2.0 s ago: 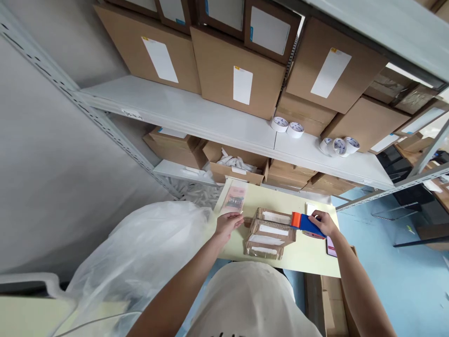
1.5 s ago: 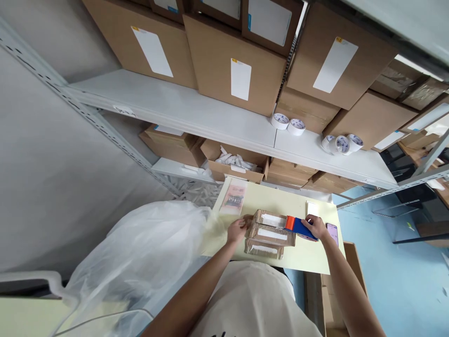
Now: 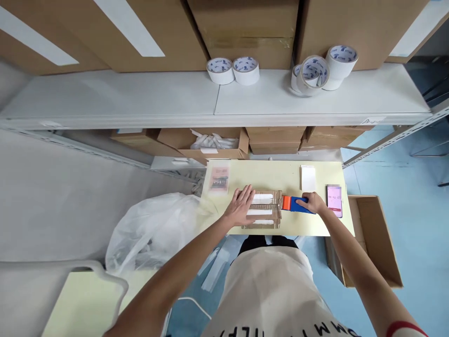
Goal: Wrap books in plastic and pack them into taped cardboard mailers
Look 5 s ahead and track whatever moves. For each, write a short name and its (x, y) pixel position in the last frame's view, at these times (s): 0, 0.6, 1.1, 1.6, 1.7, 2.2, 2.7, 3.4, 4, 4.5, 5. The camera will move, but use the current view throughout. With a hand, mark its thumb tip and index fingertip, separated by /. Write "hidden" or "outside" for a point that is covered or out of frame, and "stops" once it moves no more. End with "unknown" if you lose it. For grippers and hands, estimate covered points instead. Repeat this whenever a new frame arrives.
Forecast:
small cardboard mailer box with white labels: (260, 209) (255, 207) (255, 206) (256, 208) (257, 209) (257, 210) (254, 211) (254, 211) (252, 216) (252, 210) (253, 206)
blue and orange tape dispenser: (297, 204) (302, 205) (303, 202) (307, 207) (306, 207) (305, 213) stops
left hand: (256, 219)/(256, 191) (280, 219)/(280, 194) (281, 218)/(283, 205) (279, 218)/(276, 195) (261, 210)/(254, 192) unknown
right hand: (297, 199)/(303, 204) (302, 202)/(310, 207) (286, 203)/(289, 204) (304, 214)/(304, 211) (303, 215)/(303, 211) (269, 218)/(281, 197) (269, 220)/(277, 203) (280, 207)/(278, 203) (279, 226)/(275, 212) (266, 220)/(273, 207) (260, 215)/(263, 208)

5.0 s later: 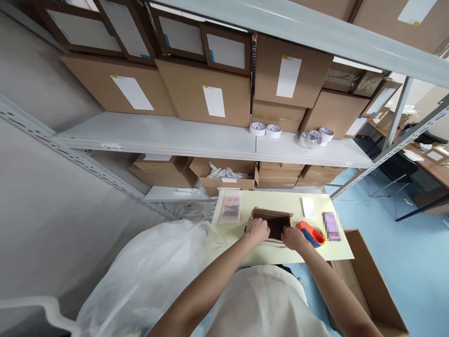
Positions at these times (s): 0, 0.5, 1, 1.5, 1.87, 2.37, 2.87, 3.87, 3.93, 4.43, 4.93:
small cardboard mailer box with white labels: (271, 227) (273, 237) (277, 226) (278, 216) (281, 216) (279, 218) stops
pink plastic-wrapped book: (230, 208) (230, 208) (230, 208) (230, 208) (230, 208) (231, 207) (244, 207) (283, 207) stops
left hand: (272, 227)/(267, 230) (264, 254)/(252, 223) (265, 241)/(256, 217) (267, 232)/(255, 212) (247, 228)/(244, 216) (230, 217)/(222, 212) unknown
right hand: (279, 234)/(279, 230) (281, 255)/(292, 226) (286, 240)/(297, 218) (289, 227)/(289, 210) (258, 233)/(250, 222) (255, 234)/(252, 224) (255, 236)/(251, 224) (291, 232)/(295, 215) (291, 233)/(294, 215) (291, 233)/(294, 214) (302, 223)/(301, 205)

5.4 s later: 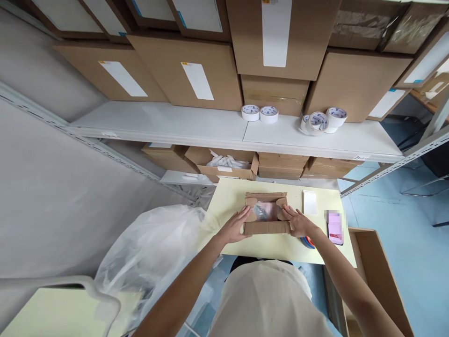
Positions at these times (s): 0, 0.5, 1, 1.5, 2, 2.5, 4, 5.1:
small cardboard mailer box with white labels: (267, 213) (266, 208) (265, 216) (263, 219) (262, 227) (260, 234) (258, 235) (263, 233)
blue and orange tape dispenser: (308, 240) (308, 240) (308, 240) (308, 240) (303, 230) (268, 224) (269, 230) (273, 228)
left hand: (250, 236)/(252, 210) (249, 213)/(243, 202) (247, 219)/(246, 209) (259, 237)/(261, 210) (258, 244)/(260, 217) (257, 249)/(260, 222) unknown
right hand: (292, 232)/(280, 210) (284, 211)/(287, 189) (281, 222)/(277, 213) (283, 227)/(283, 217) (305, 233)/(306, 229) (275, 213)/(276, 219) (272, 221)/(276, 226) (277, 220)/(282, 224)

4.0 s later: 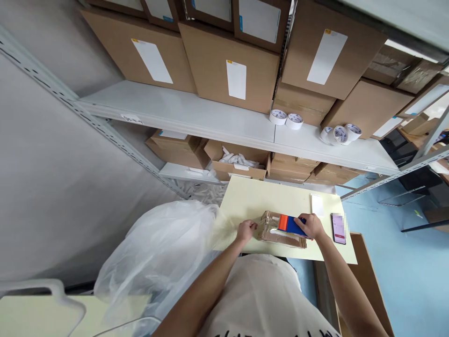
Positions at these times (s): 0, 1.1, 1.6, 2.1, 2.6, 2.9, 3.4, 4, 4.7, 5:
small cardboard mailer box with white labels: (281, 230) (285, 229) (279, 223) (273, 223) (275, 220) (274, 222) (273, 219) (275, 221) (273, 219) (273, 217)
blue and orange tape dispenser: (293, 226) (300, 223) (314, 222) (319, 223) (321, 223) (324, 229) (320, 229) stops
right hand: (295, 217)/(297, 223) (300, 217)/(302, 221) (311, 217)/(311, 223) (315, 223)/(318, 227) (307, 223)/(309, 223) (311, 226)/(311, 227) (318, 240)/(313, 225) (293, 233)/(295, 217) (291, 230)/(292, 220) (290, 227)/(291, 219)

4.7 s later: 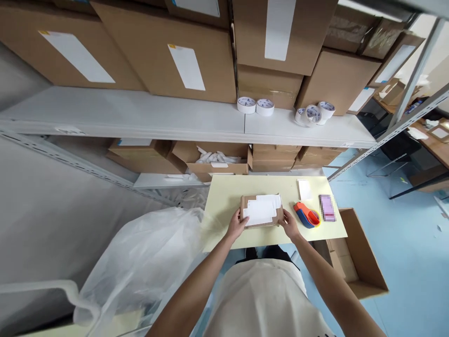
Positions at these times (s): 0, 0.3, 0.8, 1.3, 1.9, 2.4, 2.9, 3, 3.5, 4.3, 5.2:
small cardboard mailer box with white labels: (262, 211) (262, 209) (256, 209) (255, 211) (255, 211) (253, 211) (252, 210) (253, 208) (249, 211) (257, 209) (253, 208)
blue and orange tape dispenser: (307, 215) (307, 215) (306, 213) (309, 215) (301, 222) (286, 237) (284, 234) (283, 233) (283, 209) (278, 203) (281, 224)
left hand: (248, 216)/(244, 207) (247, 213)/(242, 204) (268, 206)/(266, 196) (296, 202)/(292, 194) (290, 209)/(287, 210) (274, 210)/(272, 210) (276, 210)/(274, 208) (276, 217)/(275, 213) (270, 200)/(264, 196) (270, 191)/(264, 188) (257, 187)/(247, 186)
right hand: (278, 219)/(279, 208) (277, 216)/(278, 208) (302, 225)/(305, 215) (311, 220)/(309, 224) (305, 221)/(296, 230) (287, 233)/(278, 240) (285, 229)/(277, 238) (285, 229)/(277, 237) (286, 204)/(280, 207) (281, 210)/(281, 196) (284, 232)/(282, 215)

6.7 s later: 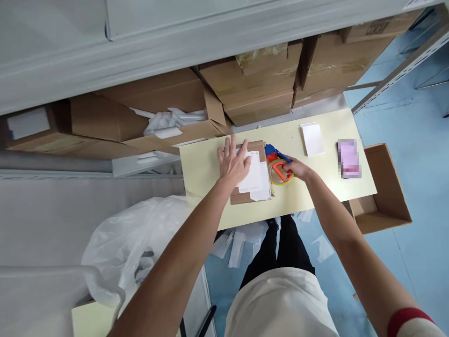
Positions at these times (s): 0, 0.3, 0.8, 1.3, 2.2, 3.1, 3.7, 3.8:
small cardboard mailer box with white labels: (249, 172) (250, 172) (249, 172) (235, 171) (237, 170) (230, 171) stops
blue and orange tape dispenser: (279, 164) (280, 165) (282, 214) (275, 165) (276, 209) (221, 250) outside outside
left hand: (248, 158)/(244, 142) (252, 153)/(247, 140) (248, 152)/(238, 142) (258, 171)/(250, 151) (243, 171)/(233, 152) (211, 272)/(208, 234) outside outside
right hand: (285, 171)/(275, 160) (287, 174)/(276, 163) (288, 222)/(284, 197) (281, 171)/(272, 161) (279, 221)/(276, 192) (257, 268)/(260, 249) (233, 5)/outside outside

